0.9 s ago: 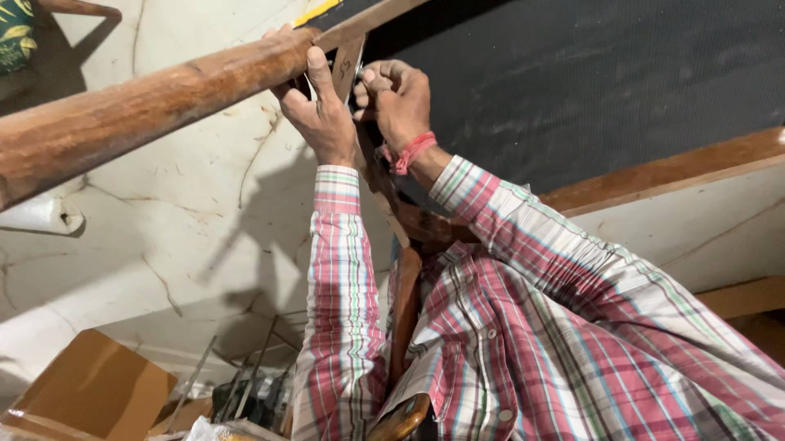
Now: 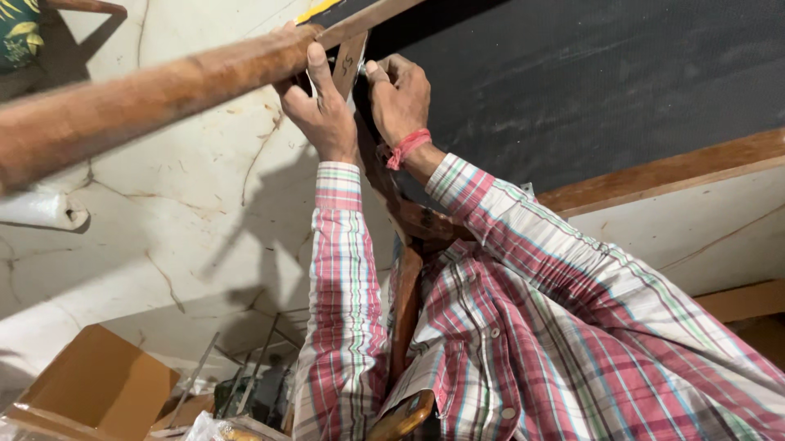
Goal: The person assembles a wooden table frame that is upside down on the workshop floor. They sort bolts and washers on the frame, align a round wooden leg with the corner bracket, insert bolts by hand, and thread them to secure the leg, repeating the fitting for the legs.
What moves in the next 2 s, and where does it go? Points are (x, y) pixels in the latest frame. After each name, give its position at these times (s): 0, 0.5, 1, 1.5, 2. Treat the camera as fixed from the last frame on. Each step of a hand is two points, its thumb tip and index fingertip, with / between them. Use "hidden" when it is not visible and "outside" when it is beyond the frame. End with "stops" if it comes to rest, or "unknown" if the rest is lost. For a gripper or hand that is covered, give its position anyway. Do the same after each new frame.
left hand: (314, 42)/(285, 20) (320, 43)/(284, 23) (342, 33)/(304, 12) (346, 289)/(321, 271) (330, 289)/(312, 273)
right hand: (371, 61)/(374, 85) (371, 61)/(376, 92) (394, 68)/(389, 82) (364, 85)/(362, 76) (364, 70)/(371, 64)

